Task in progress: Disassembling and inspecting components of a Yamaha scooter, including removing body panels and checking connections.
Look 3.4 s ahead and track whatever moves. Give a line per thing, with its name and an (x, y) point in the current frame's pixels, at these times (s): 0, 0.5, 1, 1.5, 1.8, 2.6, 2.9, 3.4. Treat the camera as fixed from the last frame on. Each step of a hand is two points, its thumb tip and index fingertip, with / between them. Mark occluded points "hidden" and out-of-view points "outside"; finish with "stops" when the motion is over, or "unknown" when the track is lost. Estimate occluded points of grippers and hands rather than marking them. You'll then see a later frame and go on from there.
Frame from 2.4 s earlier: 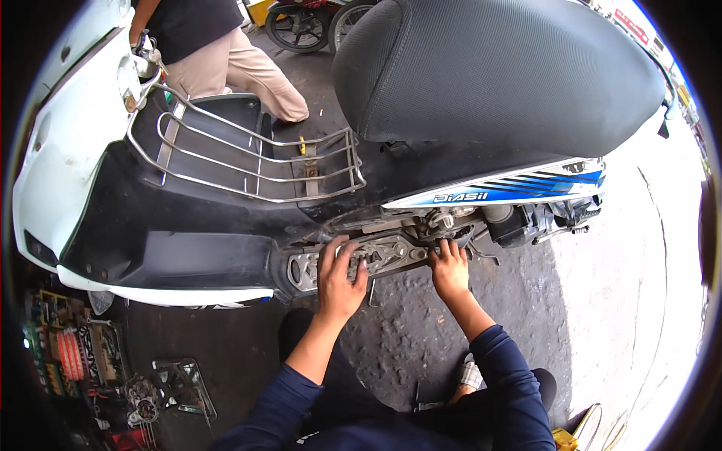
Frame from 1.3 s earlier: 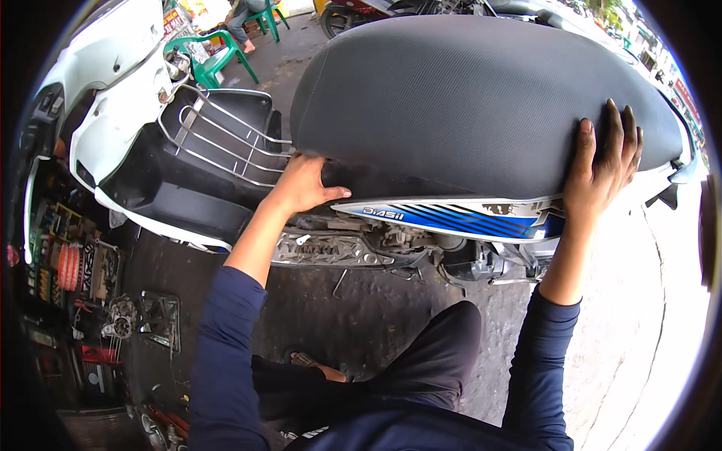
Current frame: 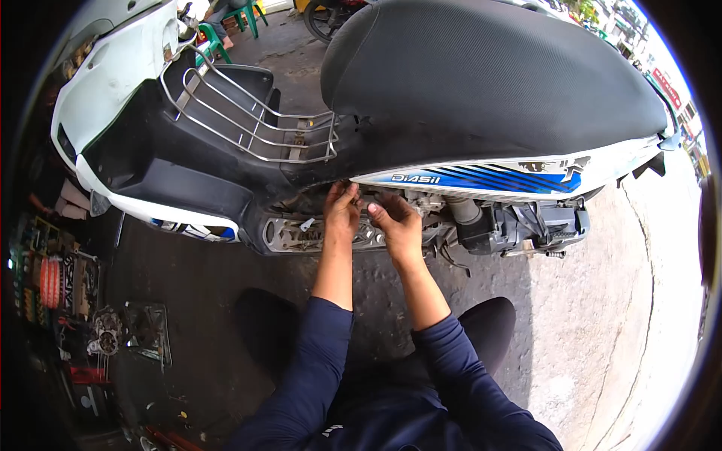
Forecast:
black scooter seat: (491, 73) (491, 73) (491, 73) (491, 73) (505, 64) (531, 65) (532, 51) outside
left hand: (356, 184)/(350, 178) (330, 173)/(343, 180) (375, 166)/(360, 145) (409, 145)/(410, 111) (490, 114)/(526, 51) (567, 130)/(609, 93) (590, 112)/(634, 91) unknown
right hand: (376, 203)/(381, 199) (404, 184)/(401, 191) (525, 198)/(517, 204) (612, 160)/(602, 155) (622, 99)/(619, 103) (609, 110)/(613, 120) (656, 116)/(656, 111) (643, 101)/(646, 101)

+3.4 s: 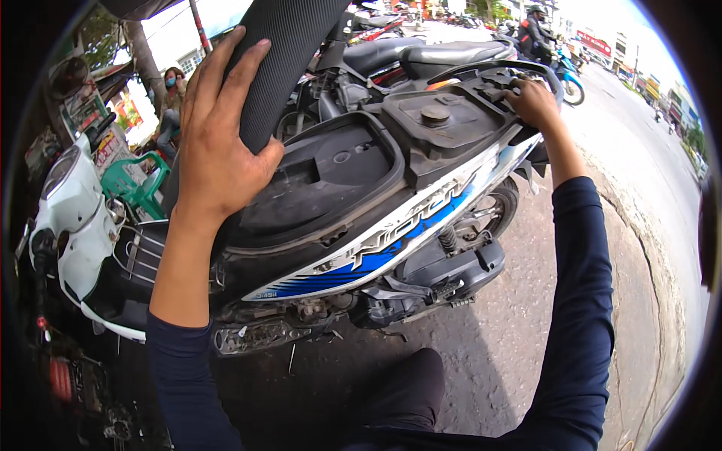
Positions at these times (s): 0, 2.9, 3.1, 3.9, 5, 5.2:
black scooter seat: (265, 73) (210, 232) stops
black Yamaha side panel: hidden outside (202, 445) (383, 368) (264, 321) (274, 315)
left hand: (257, 123)/(264, 42) outside outside/(280, 445) (276, 361)/(276, 357) (246, 314)/(232, 317) (245, 313)/(235, 313)
right hand: (505, 93)/(513, 87) (256, 254)/(237, 217) (261, 335)/(257, 291) (481, 385)/(503, 386) (341, 313)/(349, 296) (351, 306)/(378, 284)

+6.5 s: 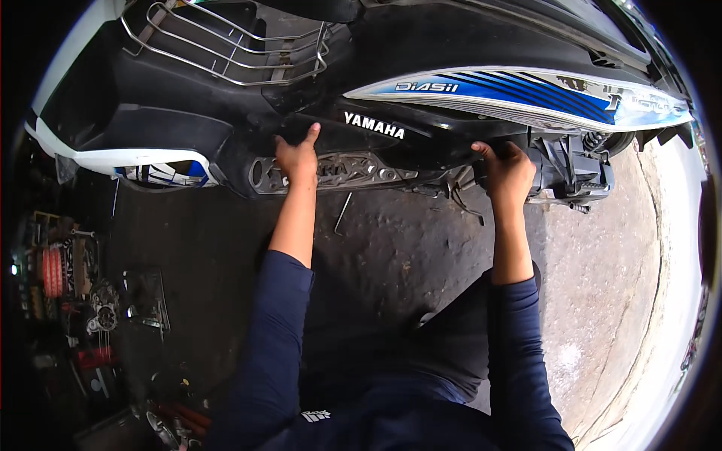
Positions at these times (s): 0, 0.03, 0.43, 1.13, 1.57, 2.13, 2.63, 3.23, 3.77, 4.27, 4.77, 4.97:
black Yamaha side panel: (384, 135) (383, 142) (372, 144) stops
long black-handled screwdriver: hidden hidden hidden hidden hidden hidden hidden hidden hidden hidden (65, 251) (63, 220)
metal hammer: hidden hidden hidden (363, 393) (371, 400) (340, 424) hidden hidden hidden hidden hidden hidden
left hand: (318, 127)/(273, 136) (312, 131)/(273, 139) (222, 288)/(224, 277) (385, 377)/(373, 373) (395, 402)/(389, 401) (365, 412)/(367, 412) (303, 419)/(302, 418) (130, 343)/(151, 351) (87, 262)/(92, 268) (79, 271)/(81, 276) (62, 241)/(64, 242) (58, 215)/(60, 219)
right hand: (472, 149)/(497, 167) (470, 155)/(493, 170) (456, 266)/(463, 266) (398, 177)/(401, 149) (410, 165)/(410, 146) (411, 167)/(405, 150) (393, 231)/(394, 197) (164, 219)/(183, 217) (154, 171)/(162, 168) (141, 154)/(149, 151) (74, 214)/(79, 211) (61, 221)/(69, 216)

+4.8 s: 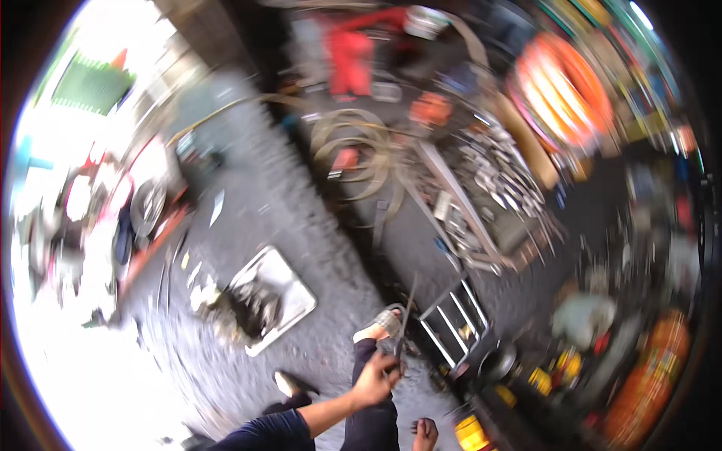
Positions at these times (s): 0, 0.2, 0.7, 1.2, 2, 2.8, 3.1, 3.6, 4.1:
long black-handled screwdriver: (400, 336) (349, 428) (179, 400) (127, 365) (159, 411) (169, 408) (171, 409) (172, 419) (170, 424)
left hand: (393, 370)/(396, 362) (341, 446)/(345, 436) (225, 441)/(228, 438) (149, 412)/(153, 413) (173, 408)/(175, 409) (194, 441)/(196, 444) (201, 439)/(204, 440) (191, 439)/(190, 439) (190, 440)/(189, 438)
right hand: (405, 392)/(399, 394) (358, 425)/(350, 425) (184, 404)/(182, 401) (121, 370)/(120, 365) (153, 398)/(152, 398) (160, 394)/(161, 396) (159, 395)/(163, 399) (160, 407)/(165, 417) (158, 410)/(164, 420)

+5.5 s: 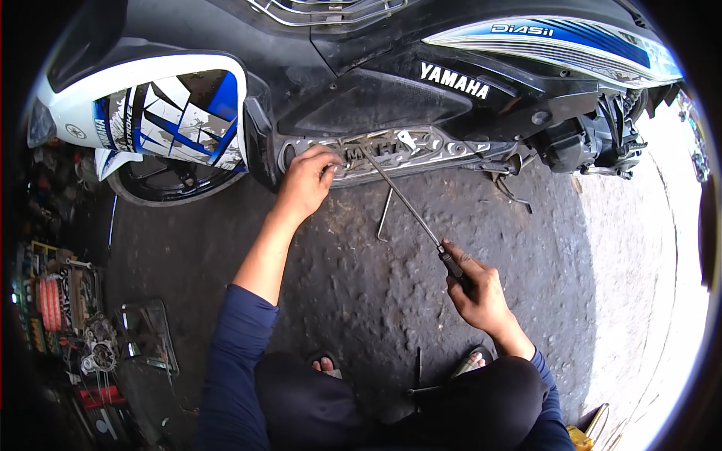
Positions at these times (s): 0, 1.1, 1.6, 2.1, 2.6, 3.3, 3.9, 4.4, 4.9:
long black-handled screwdriver: (423, 225) (409, 235) (410, 231) (410, 216) (410, 187) (353, 185) (341, 175) (345, 179) (349, 180)
small screw: hidden hidden (346, 176) (344, 148) (336, 106) (355, 103) (316, 66) (305, 58) (320, 70)
left hand: (334, 167)/(337, 158) (323, 283)/(322, 281) (334, 179)/(342, 176) (337, 140)/(343, 146) (331, 101)/(340, 110) (345, 102)/(362, 106) (338, 138)/(350, 142) (347, 140)/(362, 145) (341, 123)/(358, 125)
right hand: (456, 286)/(448, 244) (449, 288)/(439, 251) (451, 288)/(442, 251) (457, 276)/(445, 240) (455, 257)/(440, 216) (336, 245)/(354, 212) (337, 208)/(349, 183) (348, 263)/(368, 229) (368, 243)/(364, 238)

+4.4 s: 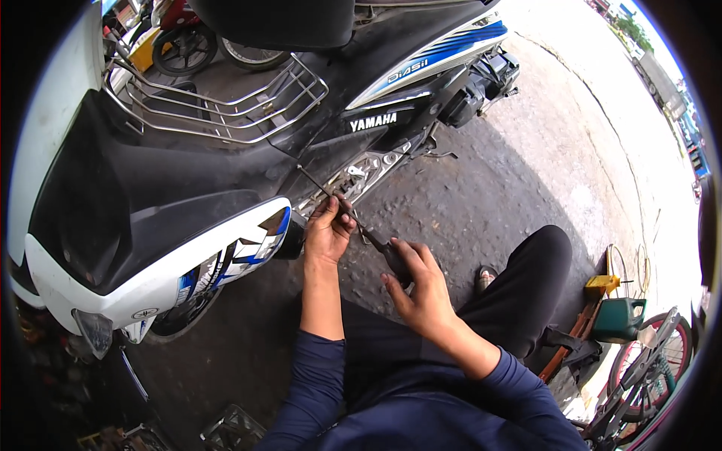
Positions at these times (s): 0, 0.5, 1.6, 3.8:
long black-handled screwdriver: (355, 222) (353, 220) (338, 221) (347, 222)
left hand: (330, 196)/(341, 193) (317, 185)/(329, 181) (290, 168)/(301, 159) (316, 173)/(321, 177)
right hand: (398, 261)/(394, 241) (395, 247)/(387, 247) (360, 266)/(370, 231) (368, 268)/(375, 244)

